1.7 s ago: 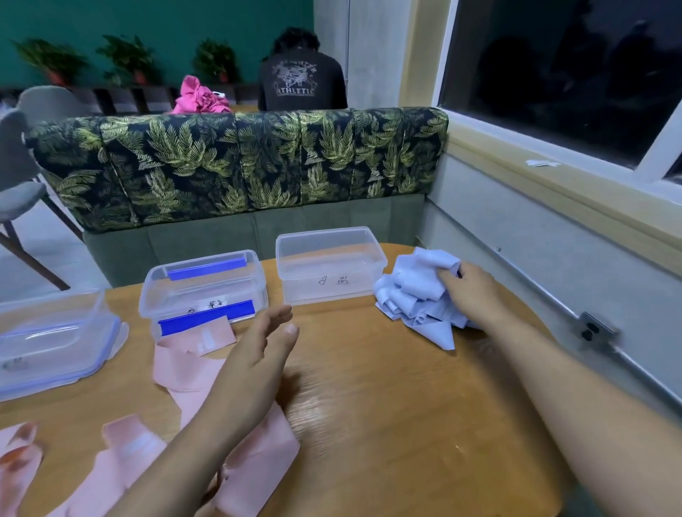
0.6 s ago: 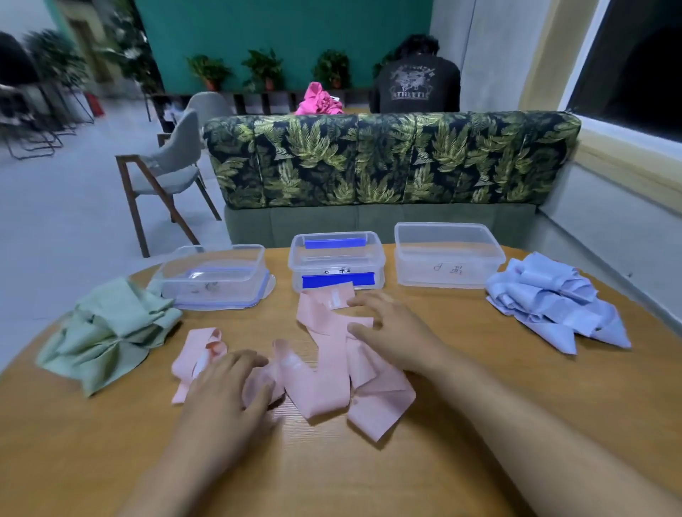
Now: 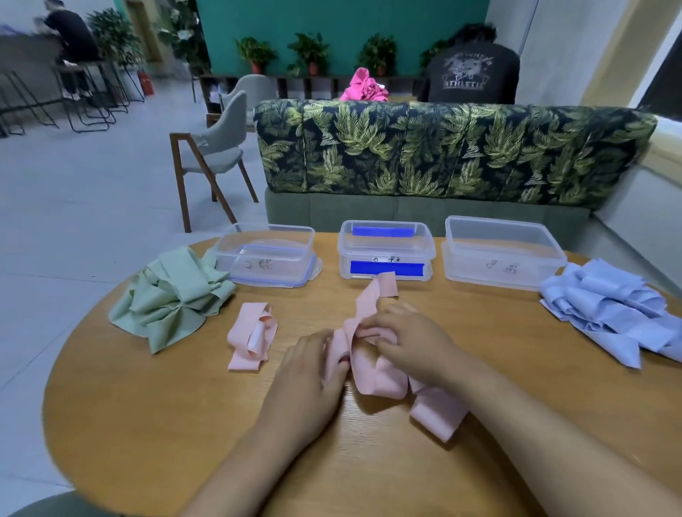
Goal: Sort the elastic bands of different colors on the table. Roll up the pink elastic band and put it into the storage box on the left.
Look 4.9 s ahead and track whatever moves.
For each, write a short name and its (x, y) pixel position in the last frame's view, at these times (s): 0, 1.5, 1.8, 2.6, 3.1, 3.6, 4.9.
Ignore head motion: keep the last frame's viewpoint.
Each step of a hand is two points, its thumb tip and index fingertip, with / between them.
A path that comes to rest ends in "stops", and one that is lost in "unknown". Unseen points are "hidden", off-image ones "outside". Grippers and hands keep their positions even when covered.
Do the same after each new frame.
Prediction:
bunch of pink elastic bands: (386, 357) (622, 397) (631, 396) (629, 408) (656, 416) outside outside
single pink elastic band: (252, 335) (252, 335) (252, 335) (252, 335) (252, 335) (252, 335) (428, 359)
left hand: (341, 360)/(335, 333) (605, 340)/(620, 350) (668, 360)/(667, 358) (632, 388)/(617, 361) (525, 375)/(523, 358) (373, 352)/(373, 344) (350, 359)/(363, 357)
right hand: (376, 337)/(359, 326) outside outside outside (674, 371)/outside (490, 345)/(493, 326) (483, 368)/(473, 341)

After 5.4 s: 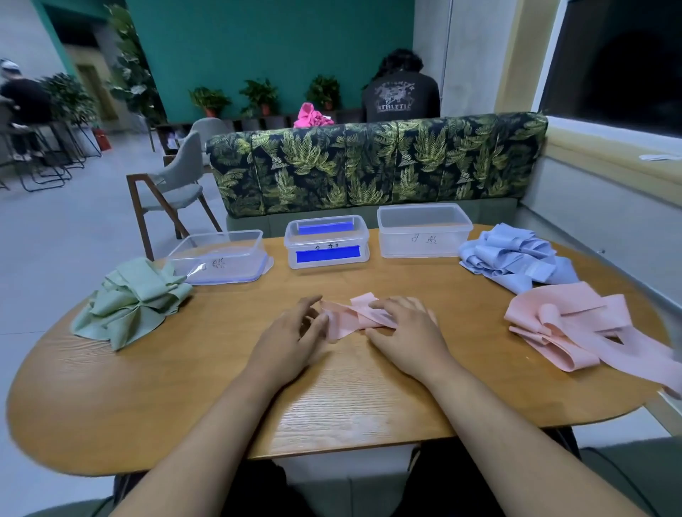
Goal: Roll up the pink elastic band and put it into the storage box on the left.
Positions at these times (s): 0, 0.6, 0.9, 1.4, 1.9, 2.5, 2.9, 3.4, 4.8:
single pink elastic band: (354, 317) (359, 330) (360, 332) (354, 329) (332, 221) (325, 315) (324, 315) (336, 324) (339, 321)
left hand: (327, 316)/(324, 297) (285, 312)/(294, 289) (334, 316)/(326, 316) (318, 278)/(320, 275) (340, 201)/(338, 192) (295, 314)/(294, 305) (300, 272)/(296, 260) (313, 275)/(313, 272) (311, 327)/(316, 313)
right hand: (369, 329)/(369, 307) (408, 296)/(406, 283) (389, 306)/(385, 302) (397, 301)/(389, 297) (401, 298)/(396, 295) (366, 330)/(361, 329) (350, 351)/(344, 339) (368, 359)/(363, 355) (361, 371)/(354, 367)

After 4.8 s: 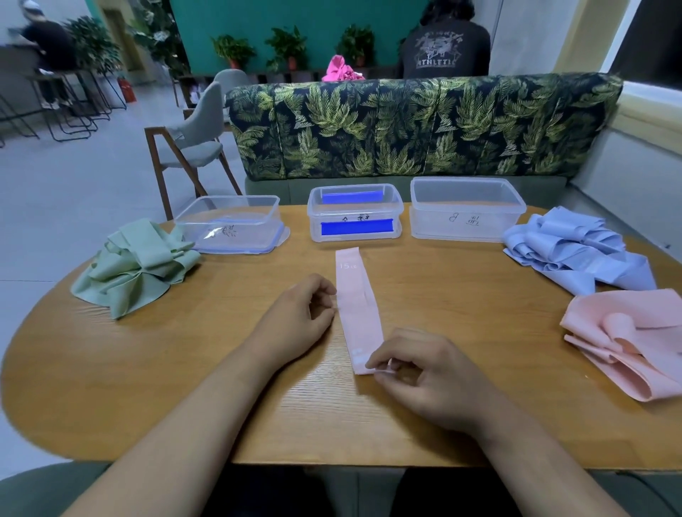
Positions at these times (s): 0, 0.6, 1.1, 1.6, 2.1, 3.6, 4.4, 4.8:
single pink elastic band: (359, 310) (363, 310) (369, 320) (369, 317) (370, 334) (369, 336) (368, 332) (369, 329)
left hand: (327, 313)/(333, 298) (337, 317)/(343, 290) (343, 322)/(351, 295) (341, 334)/(347, 310) (339, 382)/(355, 367) (359, 421)/(369, 409) (357, 411)/(367, 395) (354, 414)/(368, 397)
right hand: (382, 374)/(374, 370) (383, 369)/(375, 365) (390, 373)/(372, 366) (392, 384)/(377, 376) (388, 410)/(377, 391) (394, 411)/(379, 415) (384, 406)/(375, 400) (382, 403)/(376, 399)

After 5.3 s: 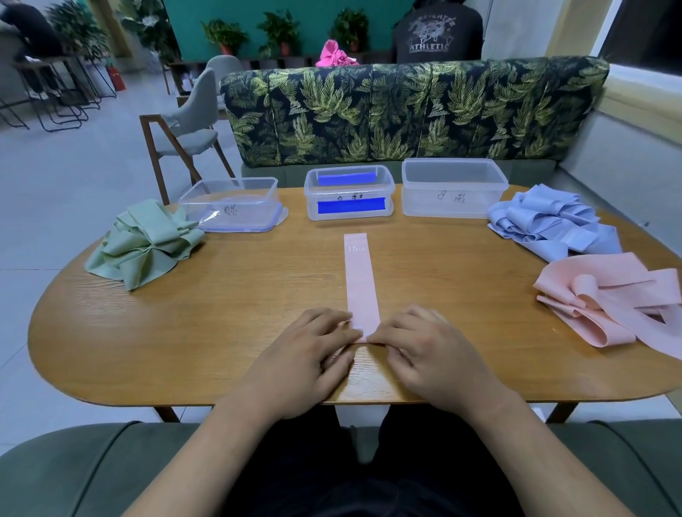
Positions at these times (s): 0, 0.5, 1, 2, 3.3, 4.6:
single pink elastic band: (361, 288) (362, 284) (360, 278) (357, 273) (358, 263) (354, 253)
left hand: (351, 352)/(361, 332) (346, 347)/(360, 330) (344, 336)/(353, 296) (342, 266)/(334, 282) (349, 283)/(352, 276) (346, 281)/(347, 262)
right hand: (392, 347)/(369, 342) (390, 337)/(369, 324) (396, 334)/(373, 315) (371, 312)/(371, 305) (371, 291)/(370, 293) (373, 283)/(369, 277)

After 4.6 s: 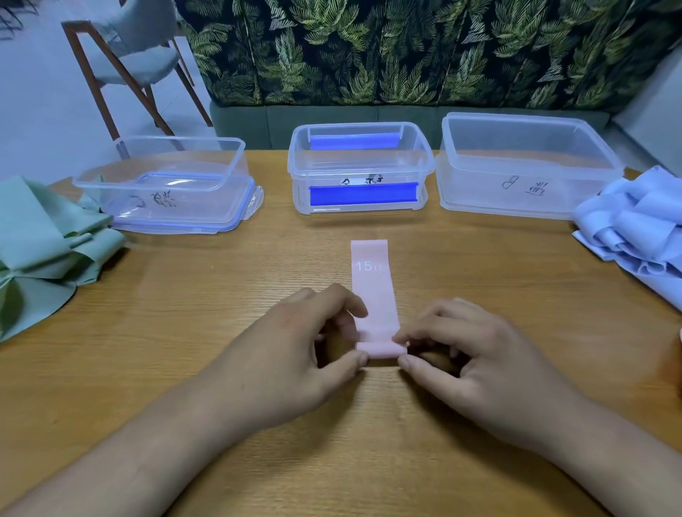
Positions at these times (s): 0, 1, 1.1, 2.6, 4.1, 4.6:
single pink elastic band: (375, 303) (374, 290) (372, 287) (371, 264) (414, 272) (411, 262)
left hand: (360, 358)/(363, 322) (357, 343)/(361, 311) (357, 342)/(360, 322) (351, 316)/(358, 266) (403, 266)/(408, 230) (395, 245)/(404, 258)
right hand: (407, 363)/(400, 349) (403, 335)/(399, 329) (401, 332)/(397, 328) (406, 311)/(384, 289) (432, 277)/(435, 242) (425, 278)/(422, 264)

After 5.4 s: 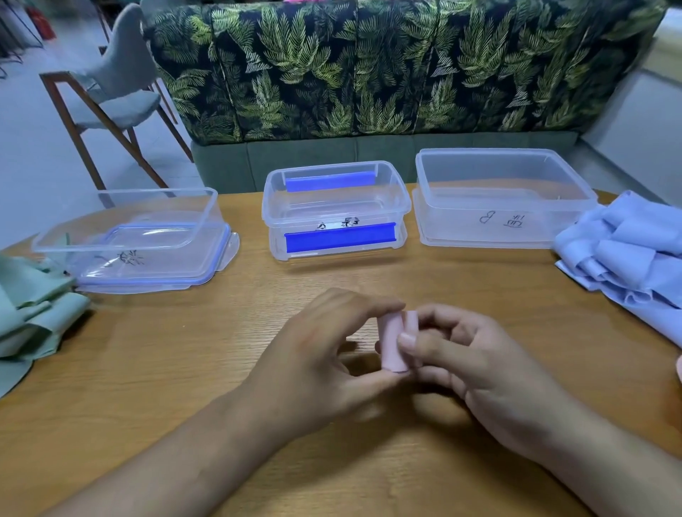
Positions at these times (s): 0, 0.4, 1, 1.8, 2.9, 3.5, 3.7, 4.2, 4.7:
single pink elastic band: (397, 341) (400, 342) (399, 336) (154, 261) (99, 237) stops
left hand: (406, 366)/(394, 303) (416, 378)/(399, 303) (403, 362)/(390, 311) (75, 291)/(69, 260) (79, 304)/(50, 250) (67, 296)/(47, 252) (54, 298)/(53, 264) (247, 370)/(262, 343) (548, 490)/(546, 465)
right hand: (402, 337)/(391, 333) (391, 353)/(390, 333) (401, 343)/(394, 330) (131, 268)/(141, 258) (94, 240)/(99, 238) (96, 212)/(98, 221) (91, 214)/(105, 226) (334, 341)/(326, 341) outside

